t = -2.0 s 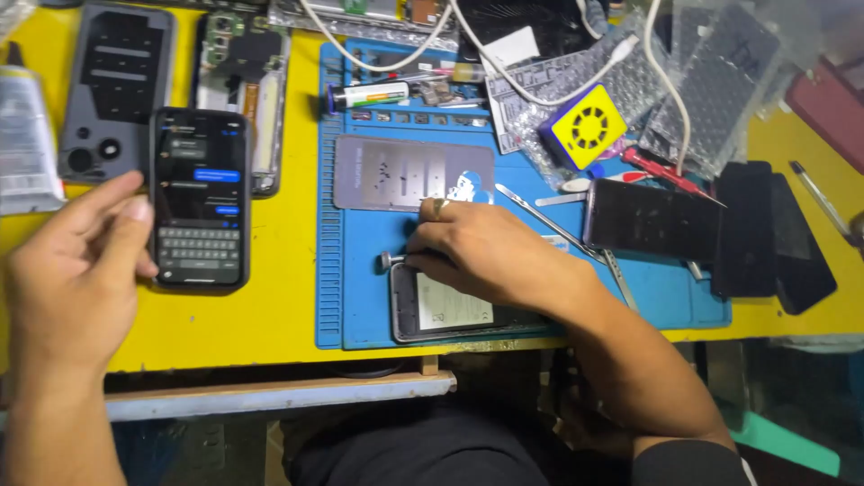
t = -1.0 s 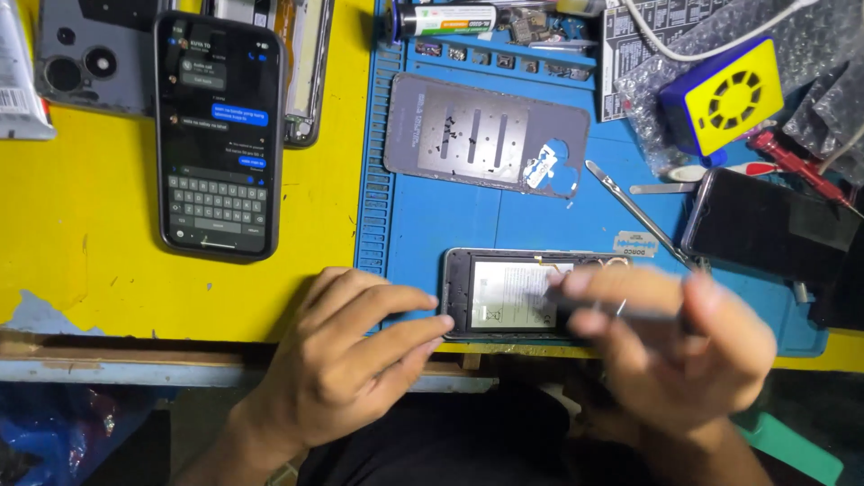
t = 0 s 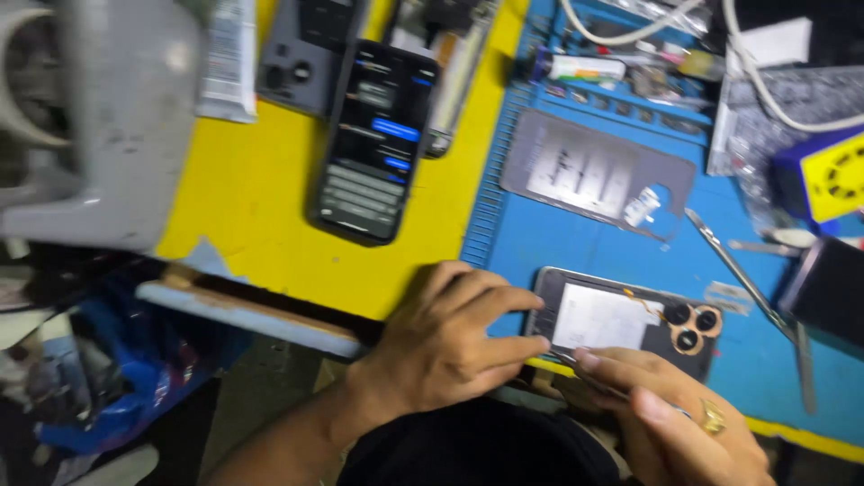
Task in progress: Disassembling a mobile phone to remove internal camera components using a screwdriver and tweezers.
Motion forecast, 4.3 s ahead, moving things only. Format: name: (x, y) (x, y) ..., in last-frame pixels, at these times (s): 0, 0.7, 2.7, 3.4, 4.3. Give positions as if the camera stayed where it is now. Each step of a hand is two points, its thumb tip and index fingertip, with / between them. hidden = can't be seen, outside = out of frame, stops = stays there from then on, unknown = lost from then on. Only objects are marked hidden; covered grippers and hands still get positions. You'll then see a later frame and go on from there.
gray precision screwdriver: (614, 387) hidden (784, 348) (751, 256) (754, 245)
opened phone with exposed battery and three camera rings: (624, 325) (628, 326) (621, 330) (627, 322) (581, 310)
left hand: (527, 351)/(549, 344) (543, 358)/(526, 346) (601, 214)/(593, 235) (582, 335)/(600, 260) (515, 335)/(543, 261)
right hand: (620, 398)/(633, 379) (617, 459)/(601, 390) (762, 402)/(827, 316) (746, 246)/(748, 213) (745, 249)/(734, 230)

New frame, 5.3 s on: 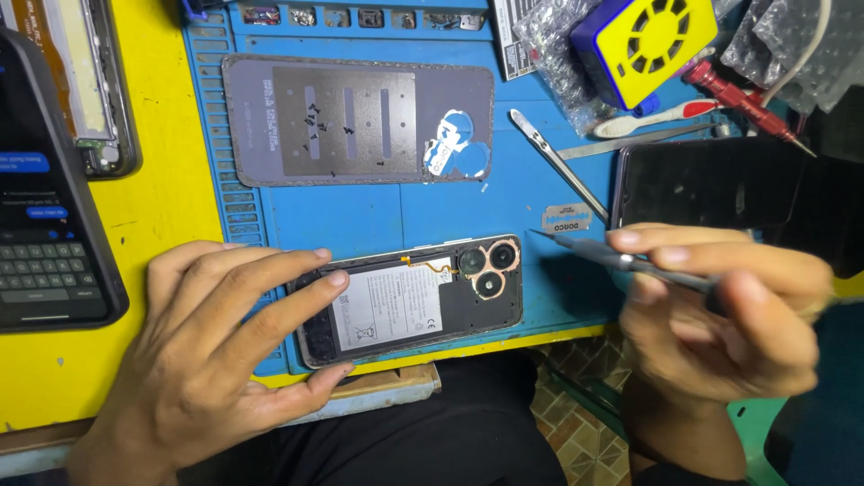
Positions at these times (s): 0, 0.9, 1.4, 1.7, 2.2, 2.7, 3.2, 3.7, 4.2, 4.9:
gray precision screwdriver: (632, 265) (566, 340) (563, 329) (548, 317) (545, 325) (556, 322) (594, 322) (545, 238) (541, 251) (541, 251)
opened phone with exposed battery and three camera rings: (408, 300) (409, 298) (409, 298) (409, 296) (406, 298) (413, 298) (413, 298) (427, 292) (405, 302) (414, 283)
perforated metal tweezers: hidden (659, 261) (659, 261) (659, 261) (659, 261) (659, 261) (659, 261) (659, 261) (665, 242) (671, 225)
left hand: (356, 359)/(334, 281) (354, 358)/(340, 281) (353, 356)/(338, 283) (351, 355)/(340, 281) (353, 366)/(337, 277) (431, 279)/(404, 297) (438, 258)/(422, 313) (480, 267)/(442, 298) (445, 269)/(447, 291) (489, 273)/(477, 286)
right hand: (644, 273)/(743, 283) (506, 351)/(581, 379) (564, 331)/(579, 326) (566, 318)/(565, 329) (504, 433)/(551, 350) (531, 367)/(599, 353) (706, 348)/(603, 340) (542, 238)/(543, 195) (675, 224)/(679, 221) (659, 248)/(671, 219)

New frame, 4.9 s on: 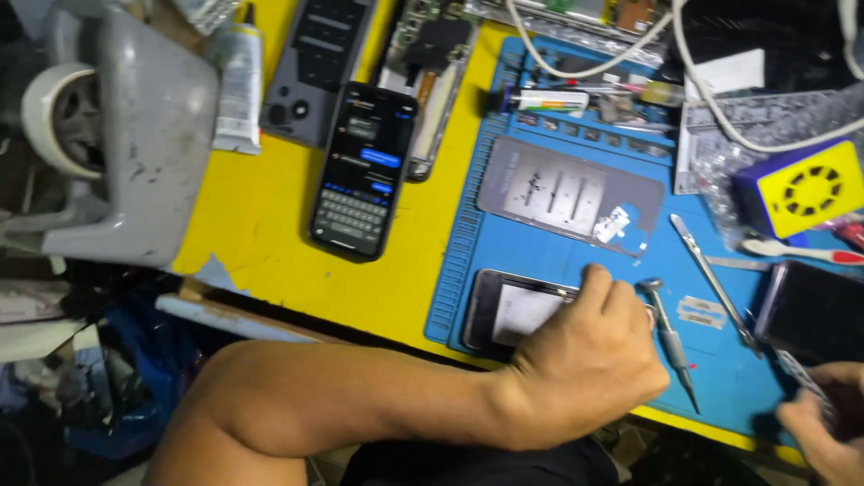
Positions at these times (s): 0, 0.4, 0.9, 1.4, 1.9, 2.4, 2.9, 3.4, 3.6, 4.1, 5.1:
gray precision screwdriver: (670, 343) (670, 343) (670, 343) (670, 343) (670, 343) (670, 343) (665, 330) (718, 344) (701, 333) (693, 327) (677, 316)
perforated metal tweezers: (806, 383) (783, 422) (651, 365) (647, 357) (646, 355) (731, 306) (718, 291) stops
left hand: (628, 333)/(613, 341) (595, 341)/(596, 341) (582, 294)/(553, 329) (575, 288)/(550, 324) (604, 315)/(565, 326) (610, 274)/(572, 286) (546, 194)/(559, 189) (607, 293)/(601, 294) (599, 289)/(599, 292) (607, 289)/(585, 300) (597, 300)/(594, 299)
right hand: (787, 405)/(807, 379) (740, 392)/(741, 361) (675, 393)/(663, 367) (674, 383)/(653, 356) (668, 380)/(656, 357) (737, 325)/(746, 305) (669, 340)/(682, 316) (691, 351)/(811, 321) (688, 339)/(792, 309) (705, 334)/(719, 307) (732, 325)/(741, 280)

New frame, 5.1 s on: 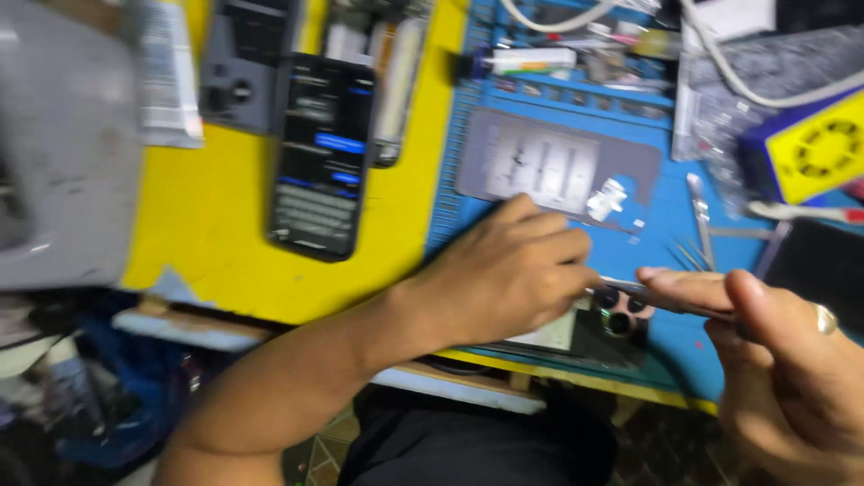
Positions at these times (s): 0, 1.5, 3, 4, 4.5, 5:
gray precision screwdriver: (668, 300) (714, 304) (732, 316) hidden hidden (725, 333)
opened phone with exposed battery and three camera rings: (560, 321) (546, 321) stops
left hand: (583, 287)/(579, 286) (599, 272)/(580, 293) (594, 287)/(575, 287) (595, 282)/(567, 290) (593, 283)/(570, 289) (592, 290)/(572, 288)
right hand: (729, 309)/(740, 266) (708, 309)/(733, 263) (719, 319)/(849, 298) (743, 313)/(767, 283) (747, 306)/(776, 282) (752, 321)/(766, 306)

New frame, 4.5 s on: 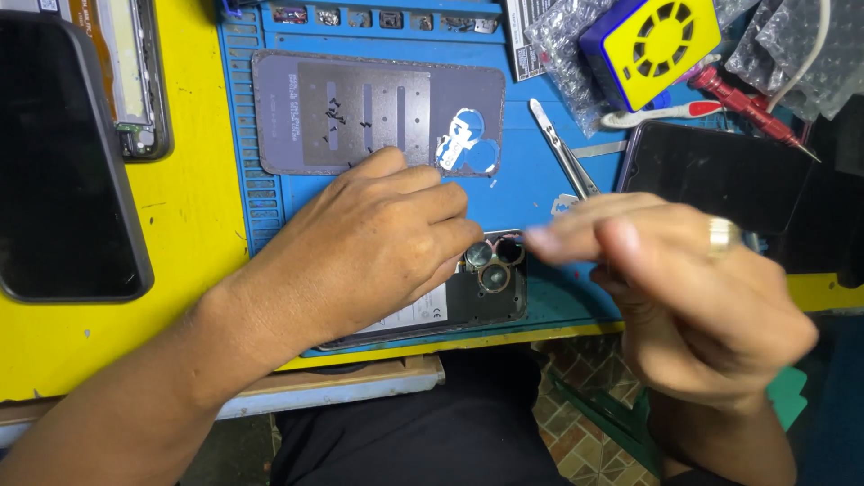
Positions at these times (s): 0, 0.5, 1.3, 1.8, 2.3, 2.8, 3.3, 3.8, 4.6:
gray precision screwdriver: hidden (588, 275) (701, 255) (591, 231) (652, 262) (623, 299) (607, 307) (601, 301) (597, 293)
left hand: (461, 241)/(436, 256) (462, 249)/(439, 253) (515, 245)/(495, 276) (479, 229)/(471, 241) (363, 103)/(319, 124) (365, 115)/(336, 112) (363, 103)/(329, 121) (363, 109)/(334, 116) (364, 113)/(338, 120)
right hand: (602, 243)/(613, 223) (609, 257)/(612, 248) (697, 229)/(790, 180) (583, 214)/(599, 168) (663, 276)/(783, 266) (623, 307)/(727, 293) (572, 335)/(642, 323) (624, 340)/(613, 330) (639, 294)/(674, 288)

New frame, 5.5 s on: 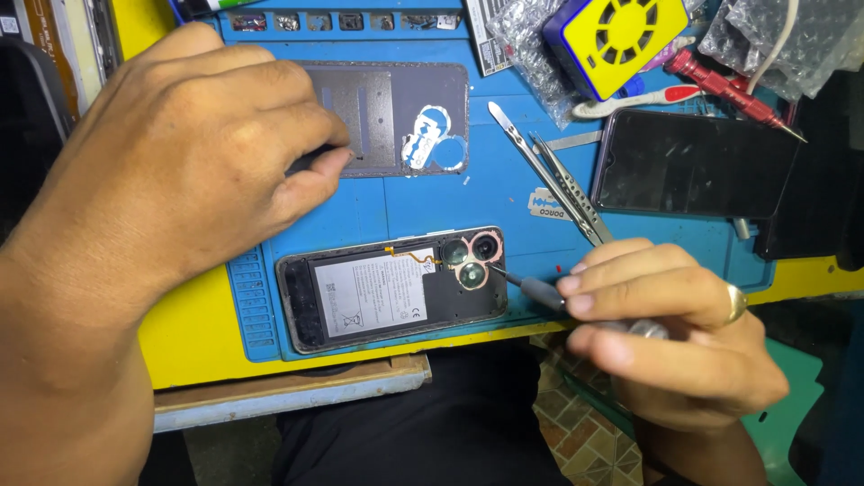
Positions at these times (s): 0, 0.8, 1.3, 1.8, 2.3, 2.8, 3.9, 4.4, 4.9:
gray precision screwdriver: (574, 304) (601, 251) (580, 262) (600, 256) (573, 255) hidden hidden (572, 268) hidden
left hand: (343, 142)/(305, 149) (426, 251)/(408, 249) (429, 256)/(405, 253) (428, 260)/(399, 256) (425, 258)/(407, 253) stops
right hand: (564, 336)/(590, 334) (610, 258)/(693, 216) (566, 289)/(596, 282) (587, 291)/(572, 263) (556, 295)/(552, 270) (596, 253)/(577, 242) (589, 249)/(574, 233) (534, 312)/(550, 295) (581, 256)/(611, 213)

